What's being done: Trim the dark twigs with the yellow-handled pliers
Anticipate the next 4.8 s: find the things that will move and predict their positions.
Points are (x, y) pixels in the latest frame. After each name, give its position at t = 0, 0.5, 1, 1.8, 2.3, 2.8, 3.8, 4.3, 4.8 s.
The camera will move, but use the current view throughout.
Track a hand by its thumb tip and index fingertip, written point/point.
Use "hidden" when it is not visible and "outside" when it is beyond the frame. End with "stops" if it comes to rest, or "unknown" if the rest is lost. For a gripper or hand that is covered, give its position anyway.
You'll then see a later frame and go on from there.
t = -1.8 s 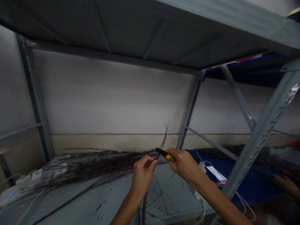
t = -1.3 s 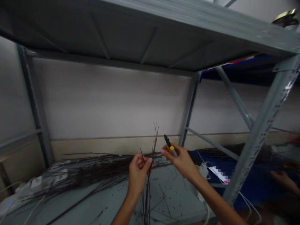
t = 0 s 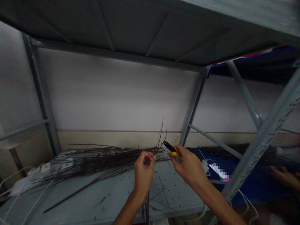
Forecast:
yellow-handled pliers: (173, 152) (169, 155) (166, 153) (167, 154) (175, 142) (172, 136) (172, 138) (175, 137) (173, 136)
dark branched twig: (150, 165) (150, 167) (149, 167) (149, 166) (150, 161) (150, 165) (154, 155) (153, 158) (152, 159)
left hand: (154, 156)/(153, 160) (155, 157)/(153, 161) (154, 158)/(154, 162) (154, 159)/(153, 163) (154, 156)/(150, 162) (153, 154)/(146, 155) (157, 153)/(157, 148) stops
right hand: (172, 153)/(173, 149) (168, 158)/(170, 156) (165, 156)/(168, 155) (164, 154)/(165, 156) (167, 144)/(169, 146) (163, 140)/(166, 140) (168, 140)/(167, 139) (175, 141)/(172, 136) (175, 139)/(171, 137)

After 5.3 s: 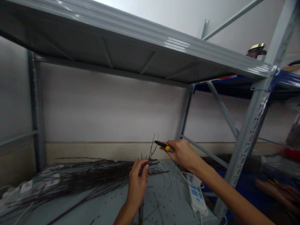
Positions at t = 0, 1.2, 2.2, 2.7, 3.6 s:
yellow-handled pliers: (166, 147) (163, 141) (162, 145) (162, 142) outside
dark branched twig: (144, 172) (147, 168) (141, 185) (144, 176) (132, 190)
left hand: (148, 166)/(149, 162) (149, 167)/(149, 164) (145, 167)/(144, 163) (149, 166)/(147, 162) (125, 145)/(125, 145)
right hand: (164, 148)/(165, 151) (158, 143)/(161, 150) (155, 147)/(163, 155) (153, 143)/(161, 150) outside

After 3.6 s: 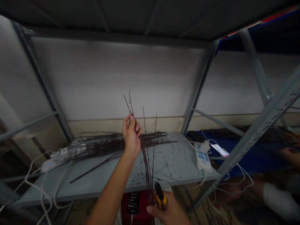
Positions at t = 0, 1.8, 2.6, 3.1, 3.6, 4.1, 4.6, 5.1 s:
yellow-handled pliers: (161, 198) hidden hidden (141, 200) (167, 213) (159, 178) (161, 178) (165, 184)
dark branched twig: hidden (129, 146) (144, 123) (147, 159) (135, 153) (150, 151) (143, 155) (145, 159)
left hand: (133, 116)/(133, 116) (115, 158)/(115, 153) (116, 146)/(114, 145) (119, 193)/(119, 206) (126, 190)/(125, 194) (144, 193)/(144, 187) (144, 168)/(143, 166) (144, 171)/(142, 172)

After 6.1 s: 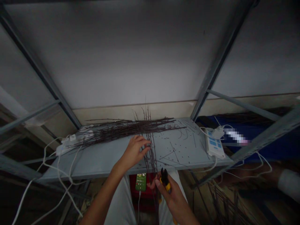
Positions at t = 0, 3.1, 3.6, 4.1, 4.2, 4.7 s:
yellow-handled pliers: (165, 182) hidden (176, 187) (174, 175) (173, 174) (169, 172)
dark branched twig: (151, 153) hidden (156, 159) (159, 152) (158, 151) (156, 149)
left hand: (149, 149)/(152, 144) (128, 182)/(131, 175) (151, 155)/(151, 157) (162, 163)/(159, 156) (161, 162)/(160, 161) (154, 157)/(153, 158)

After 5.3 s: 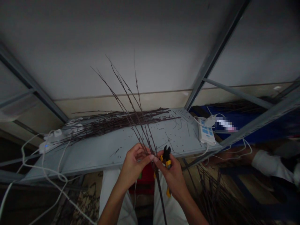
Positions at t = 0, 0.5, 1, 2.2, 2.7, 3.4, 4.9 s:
yellow-handled pliers: (166, 160) (166, 165) (167, 168) (197, 185) (180, 163) (179, 157) (189, 169)
dark branched twig: (147, 139) (152, 141) (151, 146) (152, 149) (162, 149) (165, 147) (170, 155)
left hand: (154, 156)/(149, 154) (154, 155)/(149, 153) (151, 154)/(149, 149) (156, 157)/(154, 159) (169, 162)/(165, 164) (175, 162)/(170, 163) (172, 163)/(167, 159)
right hand: (155, 158)/(157, 157) (158, 161)/(159, 159) (160, 162)/(160, 161) (181, 182)/(179, 176) (183, 166)/(180, 163) (176, 151)/(179, 157) (172, 170)/(179, 169)

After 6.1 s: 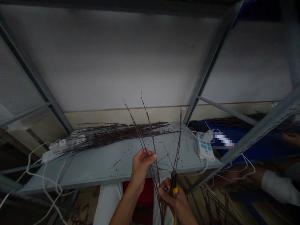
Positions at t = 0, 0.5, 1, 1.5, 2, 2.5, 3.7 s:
yellow-handled pliers: (174, 188) (174, 187) (176, 189) (182, 167) (170, 157) (176, 156) (174, 144)
left hand: (156, 156)/(151, 156) (155, 152)/(152, 152) (158, 159)/(155, 153) (164, 161)/(161, 158) (163, 162)/(161, 158) (159, 160)/(158, 156) (162, 161)/(161, 158)
right hand: (161, 189)/(168, 190) (160, 189)/(167, 189) (163, 187)/(166, 188) (183, 167)/(180, 164) (169, 151)/(170, 153) (171, 152)/(176, 159) (163, 146)/(163, 145)

